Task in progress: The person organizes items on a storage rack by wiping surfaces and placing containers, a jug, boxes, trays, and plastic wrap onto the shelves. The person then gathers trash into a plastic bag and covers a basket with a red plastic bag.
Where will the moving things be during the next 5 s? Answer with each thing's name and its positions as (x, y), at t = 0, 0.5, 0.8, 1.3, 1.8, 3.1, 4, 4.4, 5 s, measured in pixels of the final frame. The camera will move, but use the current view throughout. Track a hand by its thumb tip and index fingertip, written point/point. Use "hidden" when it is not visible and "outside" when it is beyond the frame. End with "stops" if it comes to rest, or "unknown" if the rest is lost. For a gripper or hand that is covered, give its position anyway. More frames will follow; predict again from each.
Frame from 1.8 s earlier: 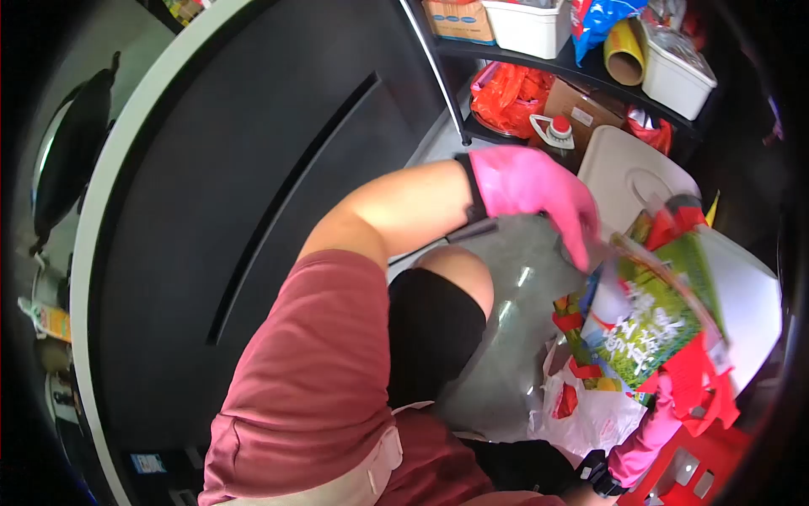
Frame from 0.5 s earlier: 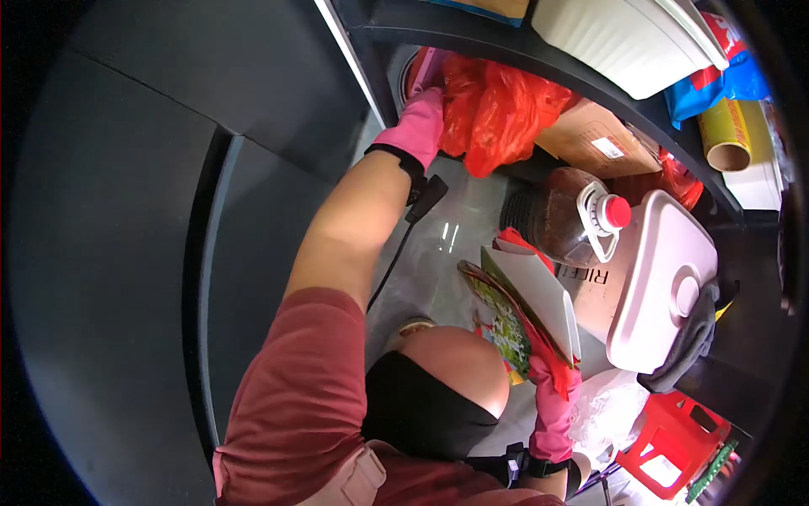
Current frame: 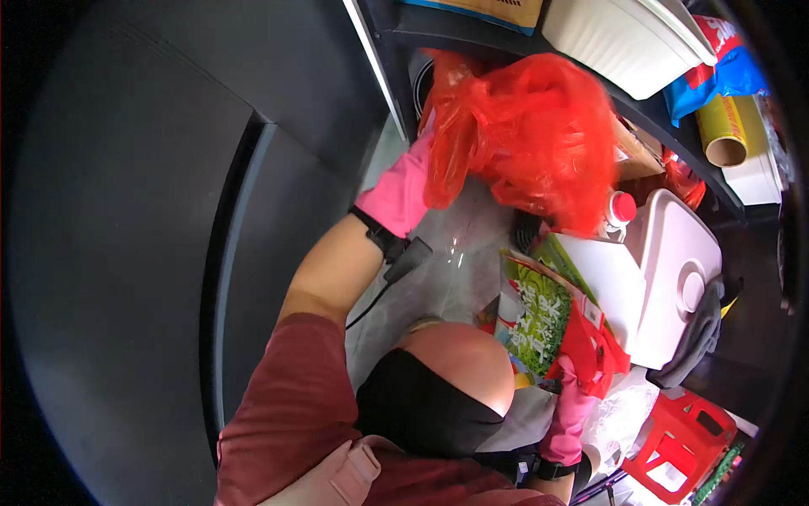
bundle of printed tote bags with red handles: (556, 314) (612, 345) (633, 335) (525, 185) (486, 180) (485, 96) (496, 104) stops
red plastic bag: (525, 133) (490, 232) (453, 276) (400, 292) (445, 261) (445, 261) (445, 261) (436, 260) (450, 255)
pink plastic basket: hidden hidden hidden (459, 312) (453, 305) (453, 305) (492, 290) (507, 285) (513, 282)
left hand: (467, 114)/(480, 115) (436, 185)/(457, 180) (370, 243)/(395, 232) (344, 291)/(369, 274) (372, 300)/(351, 269) (494, 137)/(463, 87) (438, 282)/(423, 210) (464, 321)/(475, 300) (463, 315)/(453, 247)
right hand: (559, 357)/(593, 337) (609, 397)/(629, 380) (620, 402)/(639, 382) (566, 249)/(565, 239) (531, 199)/(527, 189) (508, 172)/(525, 145) (477, 268)/(501, 222) (494, 308)/(509, 281) (489, 292)/(496, 271)

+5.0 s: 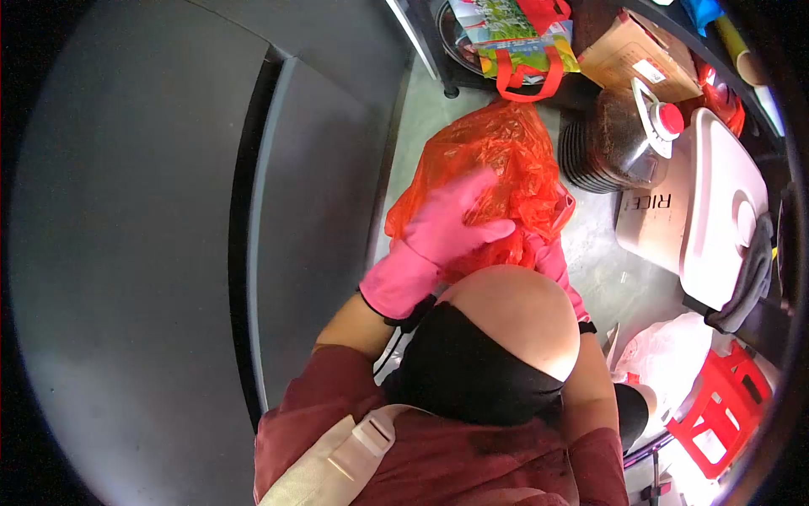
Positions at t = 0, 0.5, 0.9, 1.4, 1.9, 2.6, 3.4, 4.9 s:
red plastic bag: (487, 177) (487, 192) (469, 197) (460, 186) (412, 224) (591, 123) (542, 184) (526, 160)
pink plastic basket: (554, 213) (550, 199) (541, 192) (541, 193) hidden hidden hidden (562, 213)
left hand: (505, 241)/(489, 170) (443, 225)/(432, 184) (419, 218)/(408, 184) (462, 242)/(448, 184) unknown
right hand: (529, 225)/(535, 205) (537, 225)/(547, 201) (551, 226)/(564, 203) (518, 212)/(523, 168) (387, 165)/(344, 134) (674, 236)/(672, 195) (656, 297)/(660, 284) (493, 212)/(516, 172)

